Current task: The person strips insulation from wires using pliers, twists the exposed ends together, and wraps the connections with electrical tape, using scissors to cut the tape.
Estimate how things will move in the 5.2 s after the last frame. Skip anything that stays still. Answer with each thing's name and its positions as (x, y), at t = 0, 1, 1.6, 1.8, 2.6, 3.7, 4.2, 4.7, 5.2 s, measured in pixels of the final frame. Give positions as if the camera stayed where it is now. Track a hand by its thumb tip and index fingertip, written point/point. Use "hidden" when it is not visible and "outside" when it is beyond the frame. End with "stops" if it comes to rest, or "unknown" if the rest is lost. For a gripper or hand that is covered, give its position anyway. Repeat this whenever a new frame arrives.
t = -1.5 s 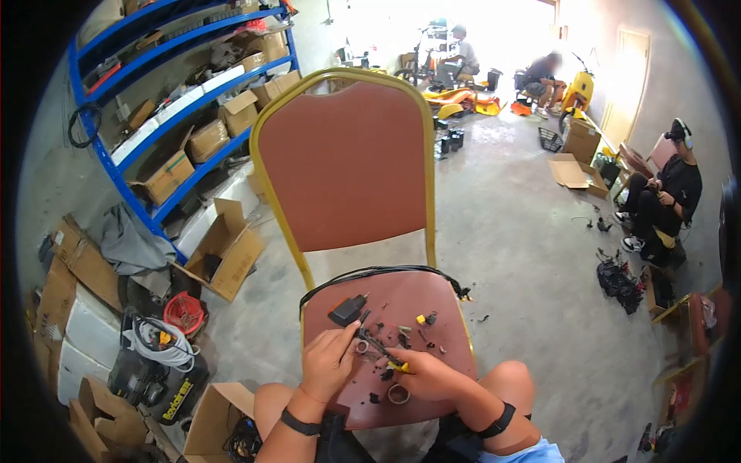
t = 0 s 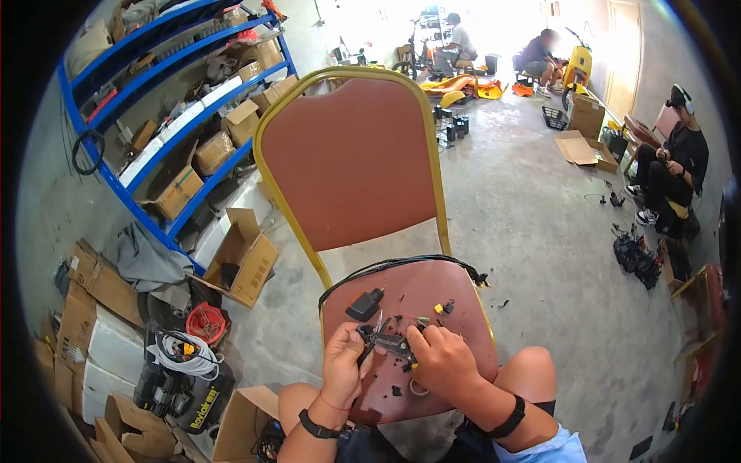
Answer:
yellow-handled wire strippers: (405, 350) (417, 375) (411, 364) (410, 360) (406, 349) (416, 328) (412, 357) stops
left hand: (353, 327)/(370, 333) (374, 341)/(379, 338) (373, 339)/(374, 335) (372, 336)/(372, 338) (358, 318)/(379, 320) (337, 323)/(362, 328) (357, 338)/(370, 327) (372, 344)/(381, 334) (376, 342)/(382, 335)
right hand: (421, 360)/(414, 335) (405, 388)/(396, 391) (407, 374)/(400, 366) (412, 369)/(400, 355) (420, 353)/(417, 340) (409, 324)/(410, 305) (408, 372)/(397, 368) (410, 376)/(399, 376) (408, 371)/(404, 367)

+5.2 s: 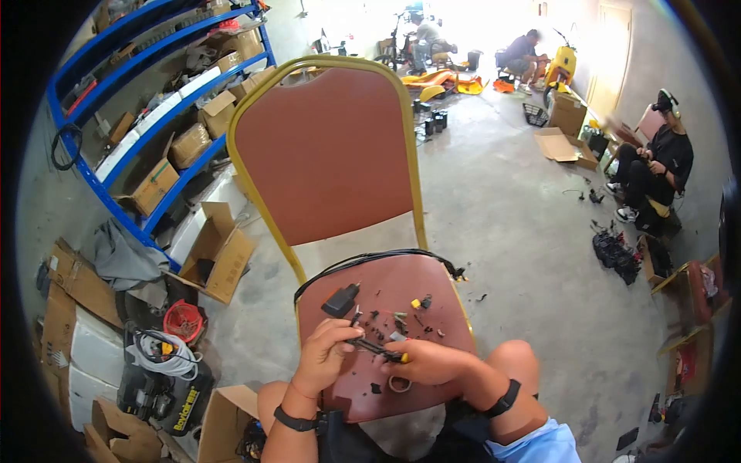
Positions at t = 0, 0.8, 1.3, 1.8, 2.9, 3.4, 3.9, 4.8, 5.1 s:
yellow-handled wire strippers: (391, 354) (386, 343) (387, 342) (384, 359) (394, 452) (453, 344) (412, 308) (401, 318) (396, 322)
black cable with connector: (351, 340) (345, 326) (348, 325) (339, 355) (288, 398) (360, 373) (346, 328) (352, 320) (353, 321)
left hand: (353, 341)/(358, 333) (345, 319)/(351, 318) (340, 319)/(348, 320) (320, 342)/(337, 340) (263, 393)/(281, 379) (336, 355)/(363, 358) (322, 309)/(349, 319) (350, 318)/(355, 311) (353, 320)/(358, 312)
right hand: (386, 369)/(383, 365) (393, 350)/(393, 338) (401, 345)/(397, 332) (399, 360)/(388, 342) outside (445, 345)/(414, 338) (400, 311)/(383, 308) (398, 336)/(382, 316) (401, 347)/(379, 324)

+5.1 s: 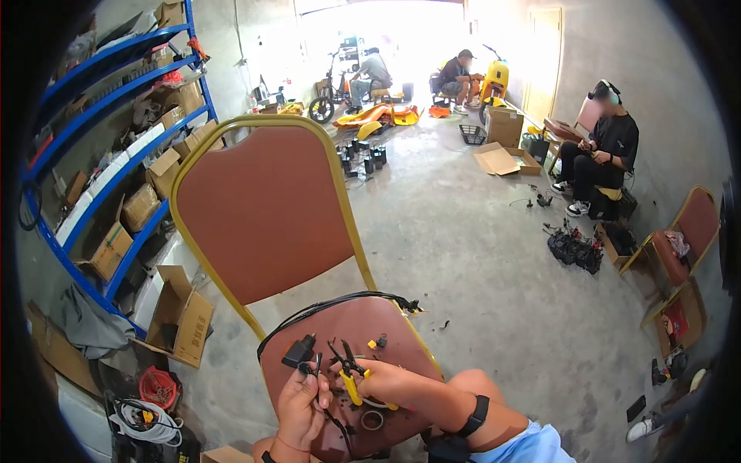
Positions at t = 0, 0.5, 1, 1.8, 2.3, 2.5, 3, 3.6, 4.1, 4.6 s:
yellow-handled wire strippers: (351, 370) (348, 378) (347, 376) (346, 375) (379, 342) (370, 349) (363, 353) stops
black cable with connector: (310, 375) (327, 380) (324, 380) (321, 378) (313, 378) (315, 378) (315, 380) (318, 382) (321, 383) (324, 383)
left hand: (309, 375)/(313, 366) (330, 380)/(332, 372) (327, 379)/(329, 372) (324, 378)/(326, 371) (318, 376)/(318, 370) (318, 376)/(319, 369) (322, 378)/(320, 368) (324, 381)/(321, 371) (326, 382)/(324, 374) (331, 384)/(328, 373)
right hand: (360, 393)/(336, 374) (352, 398)/(337, 388) (353, 396)/(337, 387) (354, 395)/(335, 383) (375, 361)/(355, 346) (368, 367)/(349, 354) (350, 350)/(344, 360) (349, 358)/(348, 368) (349, 357)/(346, 362) (356, 369)/(346, 365)

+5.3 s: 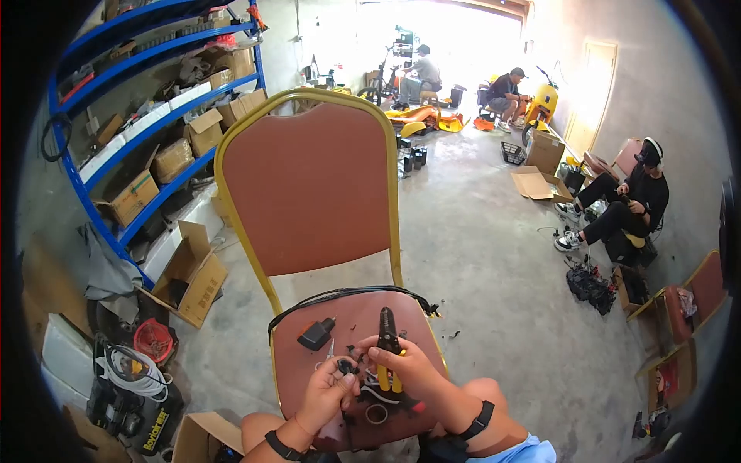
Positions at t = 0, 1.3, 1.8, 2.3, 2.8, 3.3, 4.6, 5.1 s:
yellow-handled wire strippers: (389, 348) (390, 364) (379, 374) (386, 368) (360, 398) (361, 380) (390, 424) hidden
black cable with connector: (347, 369) (353, 383) (359, 396) (366, 389) (352, 402) (322, 367) (323, 358) (330, 360)
left hand: (351, 374)/(354, 365) (362, 391)/(356, 378) (353, 408)/(361, 399) (367, 410)/(376, 403) (362, 399)/(360, 398) (331, 365)/(327, 356) (335, 354)/(328, 339) (336, 359)/(329, 347)
right hand: (373, 350)/(362, 346) (374, 368)/(370, 359) (369, 379)/(358, 369) (376, 377)/(363, 366) (348, 373)/(339, 389) (350, 373)/(343, 380) outside/(389, 388) outside

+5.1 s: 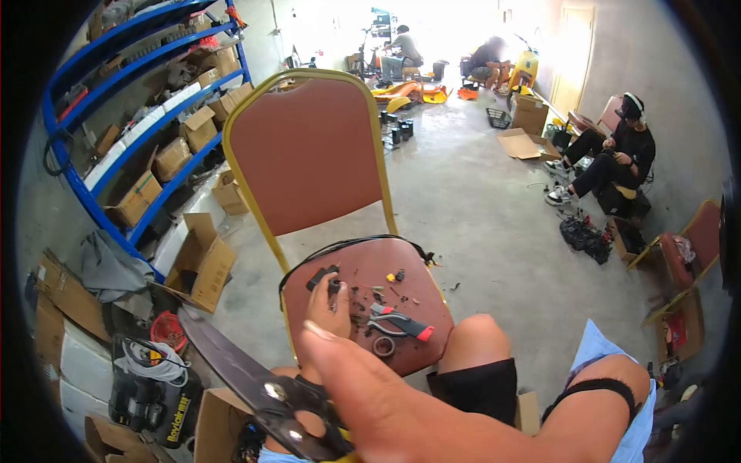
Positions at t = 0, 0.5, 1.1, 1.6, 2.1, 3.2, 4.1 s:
yellow-handled wire strippers: (307, 426) outside (410, 380) stops
black cable with connector: (333, 291) (334, 297) (297, 301) (302, 306) (308, 315) (320, 317) (326, 324)
left hand: (339, 288)/(332, 278) (341, 292)/(334, 281) (306, 299)/(298, 289) (310, 303)/(301, 290) (316, 315)/(310, 301) (329, 320)/(323, 303) (334, 327)/(329, 310)
right hand: (371, 429)/(338, 355) outside/(329, 397) (394, 395)/(389, 376) (397, 389)/(395, 373) stops

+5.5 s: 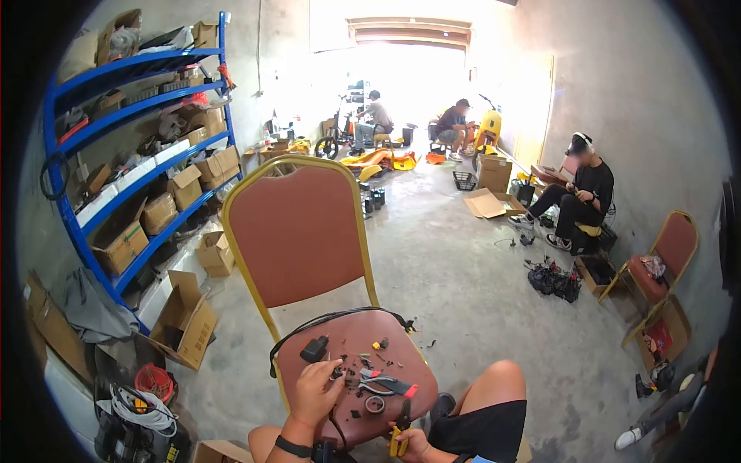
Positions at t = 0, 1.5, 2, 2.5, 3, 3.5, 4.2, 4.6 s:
yellow-handled wire strippers: (402, 427) (374, 344) (368, 352) (370, 353) (367, 357) stops
black cable with connector: (336, 375) (317, 355) stops
left hand: (343, 377)/(339, 362) (326, 354)/(320, 347) stops
right hand: (399, 438)/(389, 426) (367, 350)/(357, 345) (362, 359)/(352, 356) (362, 358)/(355, 358) (362, 361)/(354, 362) (362, 364)/(354, 365) stops

